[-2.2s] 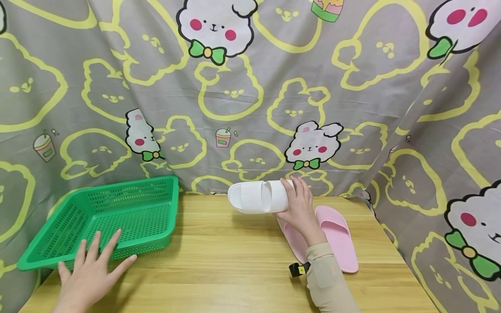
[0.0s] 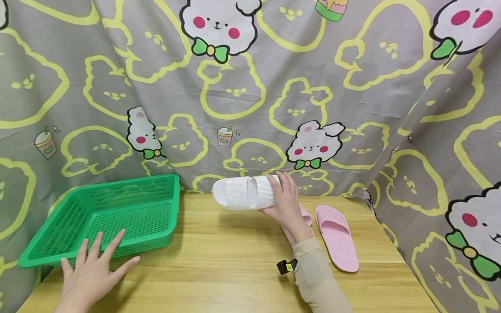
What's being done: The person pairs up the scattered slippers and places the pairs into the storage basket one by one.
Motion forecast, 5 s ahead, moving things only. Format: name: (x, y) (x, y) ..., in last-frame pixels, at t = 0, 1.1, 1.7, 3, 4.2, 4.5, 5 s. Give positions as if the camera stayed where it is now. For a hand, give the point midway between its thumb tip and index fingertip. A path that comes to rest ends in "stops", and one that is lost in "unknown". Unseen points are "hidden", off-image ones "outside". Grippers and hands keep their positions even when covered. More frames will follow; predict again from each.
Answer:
nested pair of white slippers: (249, 193) (236, 188) (230, 186) (215, 181) (191, 177) (187, 175) (181, 172)
left hand: (126, 246) (127, 247) (132, 246) (140, 244) stops
right hand: (263, 194) (251, 190) (246, 187) (231, 183) (206, 178) (203, 177) (197, 173)

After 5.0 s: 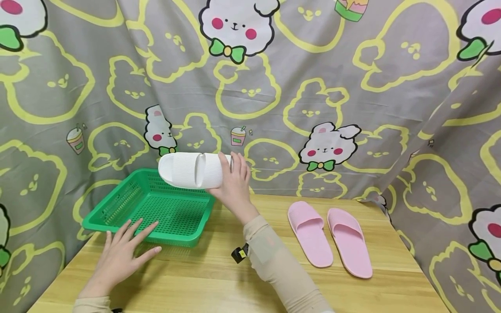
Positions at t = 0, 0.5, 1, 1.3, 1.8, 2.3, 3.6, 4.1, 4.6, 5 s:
nested pair of white slippers: (196, 170) (191, 169) (189, 169) (186, 169) (184, 169) (182, 170) (178, 177) (179, 184) (180, 190) (182, 193)
right hand: (212, 172) (206, 170) (203, 169) (199, 169) (195, 169) (191, 168) (183, 173) (183, 180) (184, 184) (187, 188)

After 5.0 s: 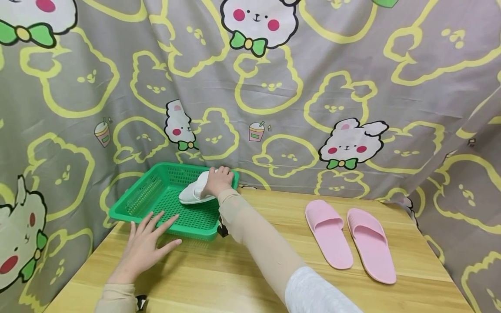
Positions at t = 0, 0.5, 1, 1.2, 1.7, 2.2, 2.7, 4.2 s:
nested pair of white slippers: (200, 188) (201, 189) (201, 189) (201, 189) (199, 191) (196, 191) (192, 192) (186, 198)
right hand: (205, 183) (206, 183) (209, 181) (211, 181) (204, 171) (206, 162) (215, 161) (220, 172)

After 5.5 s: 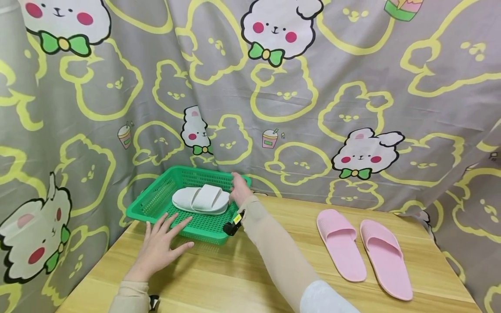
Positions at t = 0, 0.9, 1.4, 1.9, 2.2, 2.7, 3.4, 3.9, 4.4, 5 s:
right hand: (233, 177) (240, 172) (245, 173) (261, 180) (271, 182) (287, 187) (316, 189) (335, 191) (356, 199) (375, 209)

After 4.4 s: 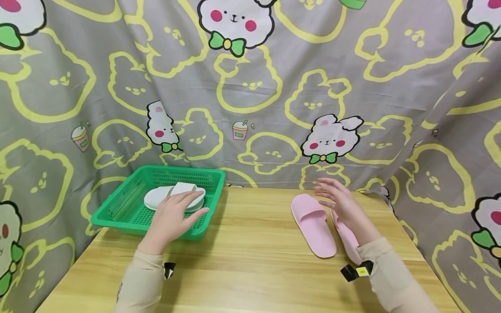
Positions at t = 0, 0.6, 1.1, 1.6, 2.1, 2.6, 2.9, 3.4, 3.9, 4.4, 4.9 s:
pink slipper: (348, 237) (348, 237) (348, 237) (348, 237) (348, 237) (348, 237) (353, 231) stops
left hand: (205, 203) (233, 193) (252, 191) (261, 189) (276, 189) (291, 190) (297, 193) (302, 196) (305, 198) (309, 200) (315, 200)
right hand: (322, 183) (339, 192) (345, 195) (342, 200) (343, 208) (342, 211) (343, 211) (347, 209) (356, 209) (366, 211) (366, 211)

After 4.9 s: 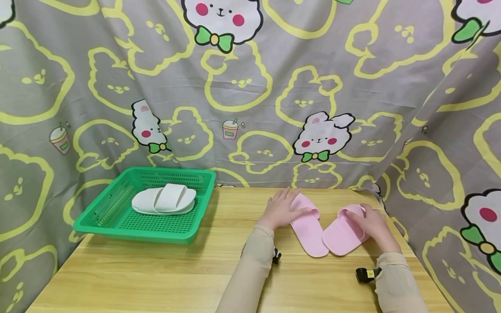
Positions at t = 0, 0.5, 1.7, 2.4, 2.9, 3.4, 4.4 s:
pink slipper: (308, 224) (308, 225) hidden (308, 226) (309, 226) (306, 221) (295, 218)
pink slipper: (347, 230) (347, 229) (355, 214) (358, 210) stops
right hand: (358, 210) (357, 210) (362, 192) (366, 189) stops

